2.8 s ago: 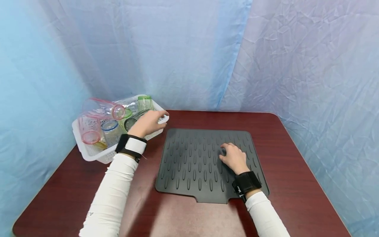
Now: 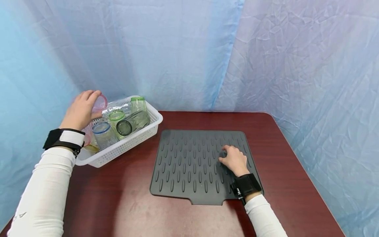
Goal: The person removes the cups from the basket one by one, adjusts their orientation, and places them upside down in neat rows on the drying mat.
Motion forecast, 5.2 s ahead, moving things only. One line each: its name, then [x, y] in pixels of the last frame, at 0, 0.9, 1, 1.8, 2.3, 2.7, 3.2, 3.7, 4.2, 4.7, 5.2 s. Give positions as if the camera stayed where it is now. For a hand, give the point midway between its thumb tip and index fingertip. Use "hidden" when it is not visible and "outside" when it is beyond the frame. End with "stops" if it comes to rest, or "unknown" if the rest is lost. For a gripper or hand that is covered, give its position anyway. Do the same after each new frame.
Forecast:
pink transparent cup: [95, 105] [127, 89] [134, 91] [184, 120] [199, 136] [202, 141] [204, 144] [203, 143] [207, 141] [221, 135] [230, 131]
left hand: [103, 104] [133, 89] [140, 90] [188, 119] [203, 135] [207, 139] [208, 142] [207, 141] [199, 141] [185, 147] [176, 156]
right hand: [221, 153] [219, 147] [219, 147] [214, 143] [208, 145] [206, 148] [204, 147] [203, 147] [207, 143] [222, 136] [231, 132]

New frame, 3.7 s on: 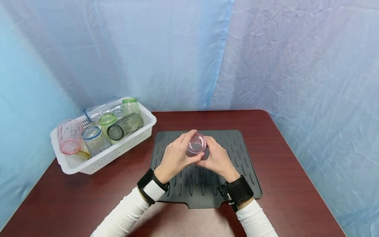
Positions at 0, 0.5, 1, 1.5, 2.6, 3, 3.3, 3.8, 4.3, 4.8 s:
pink transparent cup: [197, 145] [201, 142] [215, 136] [225, 131] [231, 130] stops
left hand: [201, 143] [193, 143] [179, 150] [170, 158] [166, 163] [167, 163] [167, 163] [167, 161] [163, 157] [132, 131]
right hand: [197, 149] [202, 145] [217, 137] [227, 132] [233, 131] [233, 130] [234, 130] [238, 131] [240, 142] [233, 152]

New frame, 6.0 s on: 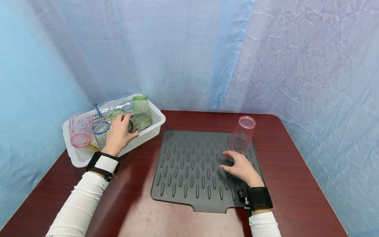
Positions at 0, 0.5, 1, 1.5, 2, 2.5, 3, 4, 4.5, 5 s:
dark gray transparent cup: [137, 122] [141, 119] [148, 115] [158, 118] [171, 123] [187, 132] [200, 141] [200, 146] [197, 145] [201, 138]
left hand: [137, 123] [139, 118] [147, 115] [156, 118] [168, 123] [185, 133] [197, 142] [203, 148] [198, 143] [181, 140]
right hand: [222, 160] [220, 160] [220, 159] [219, 159] [217, 158] [212, 151] [207, 145] [199, 146] [196, 146] [199, 141]

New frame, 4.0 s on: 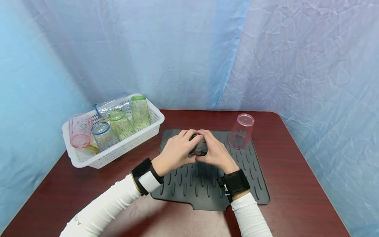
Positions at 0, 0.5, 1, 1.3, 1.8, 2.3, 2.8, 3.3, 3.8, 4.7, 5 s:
dark gray transparent cup: [198, 145] [195, 144] [199, 137] [203, 132] [207, 130] stops
left hand: [201, 146] [196, 141] [180, 139] [173, 143] [167, 145] [166, 144] [166, 147] [165, 141] [149, 133] [110, 124] [110, 125]
right hand: [197, 144] [195, 144] [197, 140] [202, 135] [206, 131] [206, 131] [206, 130] [206, 130] [209, 123] [205, 114] [198, 117]

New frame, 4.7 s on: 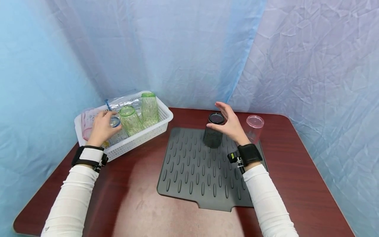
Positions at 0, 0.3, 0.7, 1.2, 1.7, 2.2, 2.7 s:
blue transparent cup: [117, 131] [117, 131] [116, 130] [115, 126] [118, 120] [135, 115] [161, 121]
left hand: [120, 119] [121, 121] [121, 122] [119, 115] [121, 108] [137, 105] [164, 110]
right hand: [215, 114] [207, 117] [199, 123] [194, 129] [189, 133] [185, 133] [177, 131]

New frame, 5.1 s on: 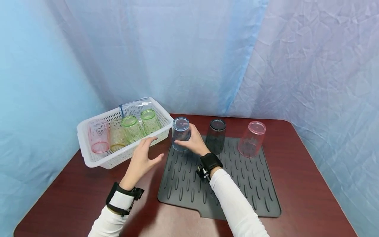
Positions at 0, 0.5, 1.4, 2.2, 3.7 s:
left hand: [161, 146] [161, 149] [158, 150] [143, 135] [138, 121]
right hand: [181, 132] [182, 131] [182, 132] [184, 122] [198, 148]

